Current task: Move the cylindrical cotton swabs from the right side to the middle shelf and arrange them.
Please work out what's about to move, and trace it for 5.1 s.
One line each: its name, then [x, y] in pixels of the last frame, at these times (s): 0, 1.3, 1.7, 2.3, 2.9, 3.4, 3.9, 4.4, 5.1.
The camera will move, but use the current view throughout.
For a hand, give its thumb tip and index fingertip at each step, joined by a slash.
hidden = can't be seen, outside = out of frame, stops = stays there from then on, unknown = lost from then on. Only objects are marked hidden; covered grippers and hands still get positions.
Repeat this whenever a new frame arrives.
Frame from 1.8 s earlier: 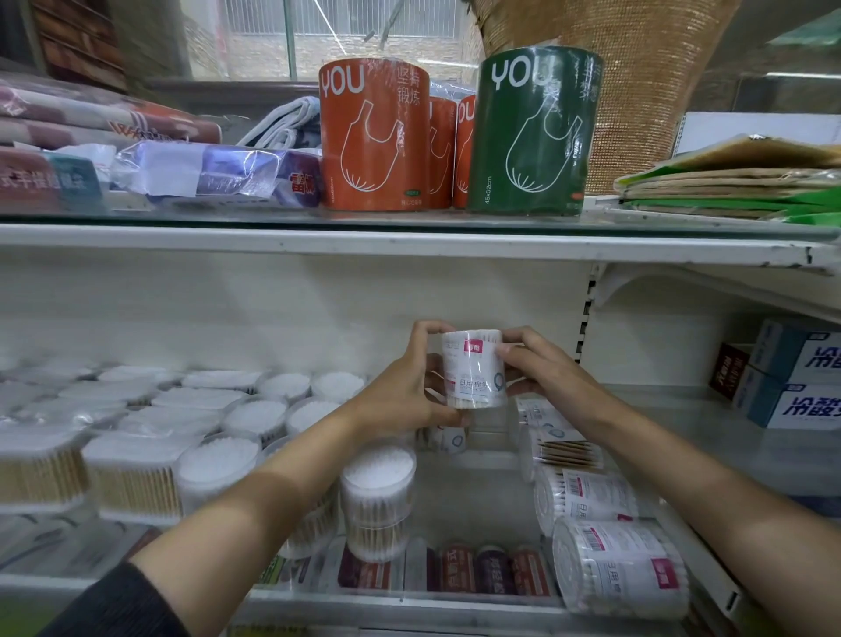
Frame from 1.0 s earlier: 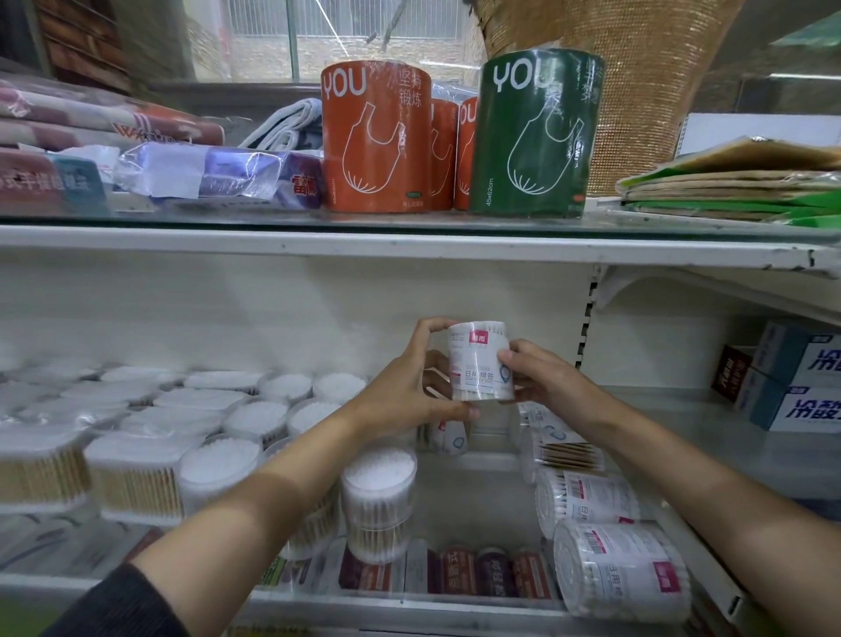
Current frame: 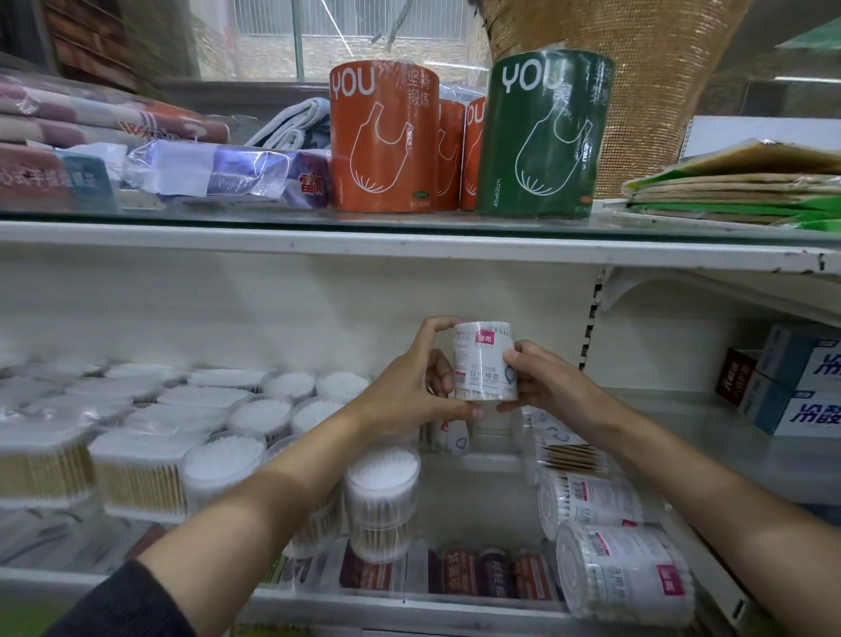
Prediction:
round cotton swab tub with pink logo: [484, 361] [480, 366] [475, 358] [484, 369] [468, 427] [453, 464] [447, 458] stops
round cotton swab tub with pink logo: [566, 457] [566, 457] [566, 457] [566, 457] [566, 457] [566, 457] [566, 457] [566, 457] [496, 387]
left hand: [480, 414]/[469, 324] [465, 396]/[462, 340] [478, 367]/[442, 317] [486, 408]/[483, 324] [443, 332]/[453, 325] [439, 330]/[453, 339] [444, 336]/[457, 349] [463, 362]/[462, 373] [477, 367]/[475, 352]
right hand: [499, 354]/[485, 363] [488, 364]/[486, 339] [482, 389]/[485, 351] [505, 344]/[496, 345] [473, 424]/[450, 377] [440, 454]/[453, 401] [434, 449]/[443, 405] [487, 425]/[463, 392] [505, 391]/[490, 358]

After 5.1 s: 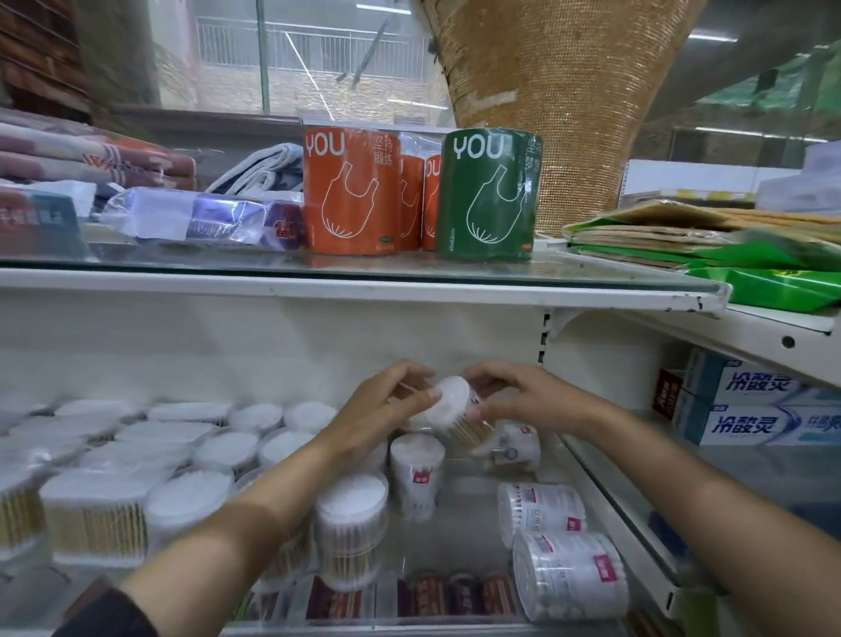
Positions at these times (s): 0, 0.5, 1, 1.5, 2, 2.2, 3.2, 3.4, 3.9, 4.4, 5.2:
round cotton swab tub with pink logo: [459, 411] [442, 387] [459, 382] [457, 383] [448, 380] [456, 385] [454, 406] [452, 407] [442, 489] [419, 520] [419, 520]
round cotton swab tub with pink logo: [510, 444] [510, 444] [510, 444] [510, 444] [510, 444] [510, 444] [510, 444] [510, 444] [510, 444] [510, 444] [466, 402]
left hand: [440, 393]/[438, 379] [448, 424]/[435, 367] [432, 414]/[430, 367] [439, 404]/[432, 375] [445, 418]/[417, 386] [451, 422]/[423, 395] [436, 387]/[453, 382] [432, 386]/[453, 387] [427, 385]/[433, 394] [430, 399]/[433, 404] [445, 391]/[436, 376]
right hand: [467, 415]/[453, 384] [458, 417]/[456, 346] [477, 408]/[473, 348] [471, 407]/[472, 347] [472, 367]/[459, 349] [473, 366]/[461, 359] [456, 374]/[450, 369] [464, 386]/[440, 360] [428, 485]/[423, 435] [457, 407]/[470, 409] [453, 428]/[446, 369]

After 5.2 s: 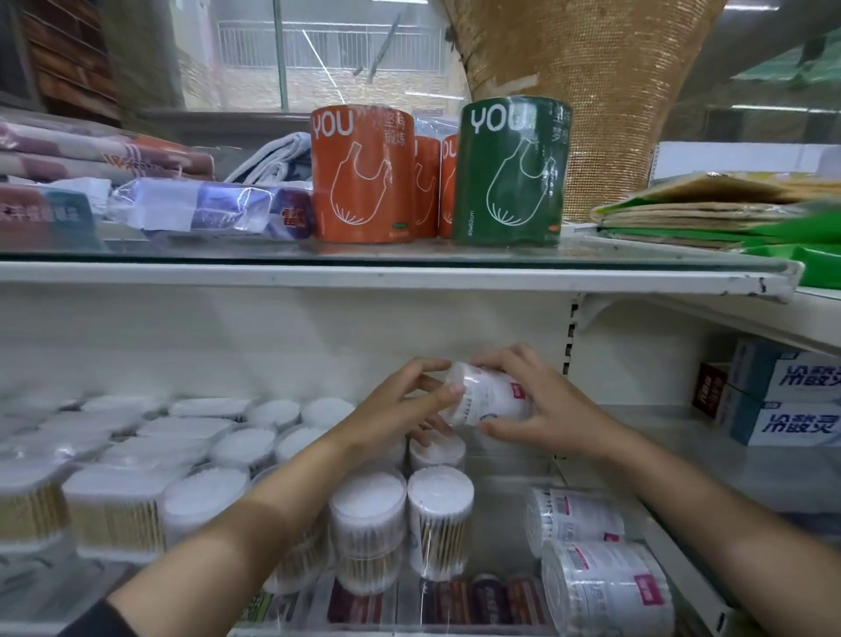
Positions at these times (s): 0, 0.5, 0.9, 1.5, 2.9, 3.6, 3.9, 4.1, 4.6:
round cotton swab tub with pink logo: [488, 398] [473, 392] [480, 394] [481, 393] [478, 398] [500, 408] [488, 440] [484, 443] [487, 453]
left hand: [465, 386]/[456, 370] [456, 394]/[452, 377] [456, 414]/[458, 376] [463, 405]/[461, 361] [459, 377]/[462, 388] [465, 404]/[454, 366] [467, 408]/[453, 372] [473, 413]/[457, 377] [472, 415]/[458, 379]
right hand: [474, 426]/[466, 363] [475, 389]/[484, 327] [485, 388]/[490, 362] [483, 374]/[486, 355] [493, 365]/[491, 377] [497, 386]/[518, 377] [480, 425]/[501, 410] [479, 419]/[488, 414] [513, 468]/[502, 450]

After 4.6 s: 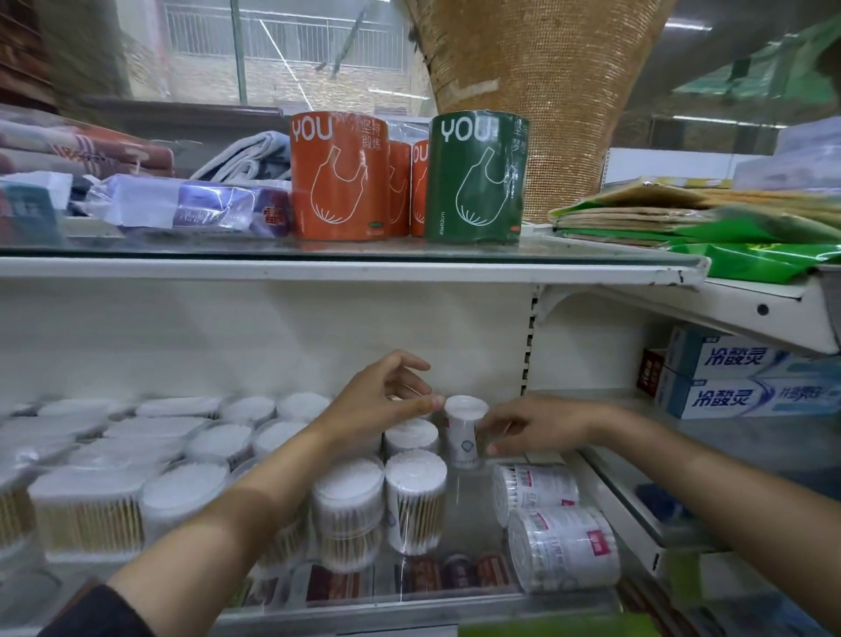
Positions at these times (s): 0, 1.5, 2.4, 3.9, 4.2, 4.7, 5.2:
round cotton swab tub with pink logo: [536, 490] [437, 387] [430, 374] [442, 373] [443, 373] [445, 368] [451, 372]
left hand: [444, 401]/[430, 369] [444, 392]/[433, 363] [427, 391]/[415, 343] [433, 393]/[423, 334] stops
right hand: [482, 448]/[471, 434] [454, 364]/[444, 358] [447, 379]/[426, 343] [457, 344]/[442, 356] [460, 343]/[444, 356] [465, 341]/[441, 354] [464, 340]/[461, 353]

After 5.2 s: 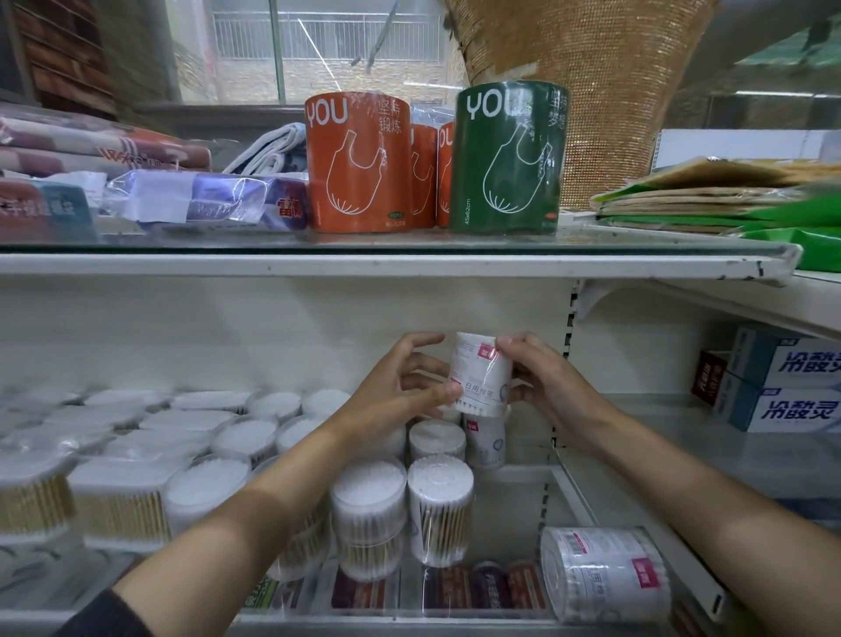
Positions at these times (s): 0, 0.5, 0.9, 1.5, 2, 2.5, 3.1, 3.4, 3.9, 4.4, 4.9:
round cotton swab tub with pink logo: [480, 374] [481, 370] [477, 377] [457, 354] [470, 378] [497, 427] [495, 470] stops
round cotton swab tub with pink logo: [606, 574] [606, 574] [606, 574] [606, 574] [606, 574] [606, 574] [606, 574] [604, 576] [510, 404] [480, 389] [459, 368]
left hand: [460, 390]/[448, 338] [466, 400]/[454, 366] [478, 414]/[453, 366] [443, 364]/[441, 331] [466, 402]/[452, 341] [456, 369]/[453, 355] [455, 381]/[459, 376] [458, 390]/[460, 386] [459, 361]/[459, 372] [471, 390]/[463, 349] [446, 382]/[437, 342]
right hand: [494, 340]/[491, 354] [494, 338]/[500, 349] [487, 346]/[502, 359] [501, 337]/[487, 344] [491, 344]/[483, 363] [501, 412]/[484, 384] [507, 464]/[509, 433] [561, 559]/[545, 530] [480, 367]/[482, 390] [488, 334]/[477, 359] [488, 335]/[481, 351]

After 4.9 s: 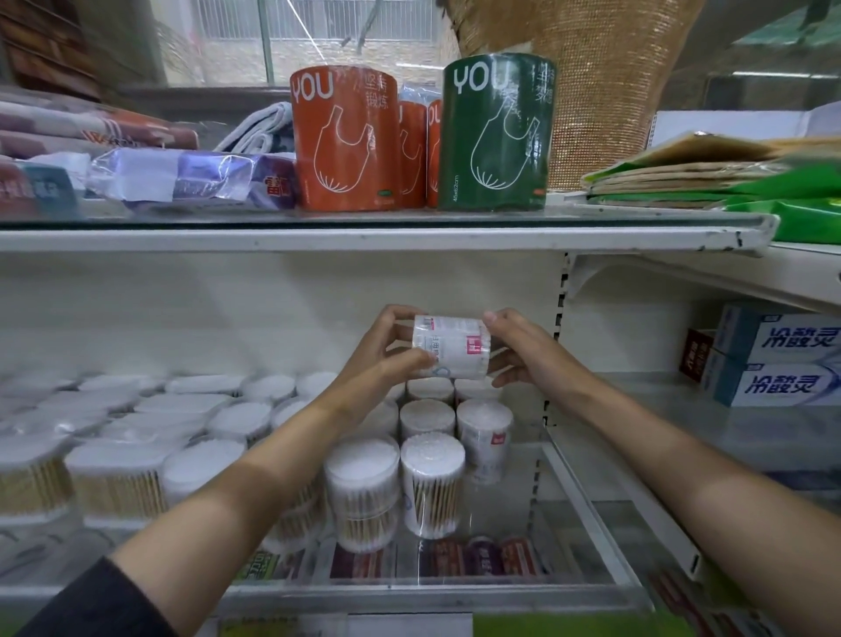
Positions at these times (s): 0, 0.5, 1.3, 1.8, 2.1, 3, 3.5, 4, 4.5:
round cotton swab tub with pink logo: [451, 347] [471, 358] [464, 359] [463, 367] [465, 369] [511, 439] [502, 493] [496, 490] [495, 507]
left hand: [437, 360]/[429, 322] [448, 358]/[444, 356] [449, 352]/[442, 367] [445, 344]/[434, 372] [444, 351]/[450, 361] [478, 398]/[476, 390] [444, 439]/[456, 437] [426, 440]/[444, 433] [390, 466]/[383, 448]
right hand: [479, 314]/[473, 330] [479, 315]/[482, 332] [478, 323]/[479, 335] [476, 321]/[483, 339] [484, 331]/[486, 339] [496, 394]/[504, 383] [491, 457]/[499, 445] [486, 465]/[493, 433] [391, 484]/[434, 465]

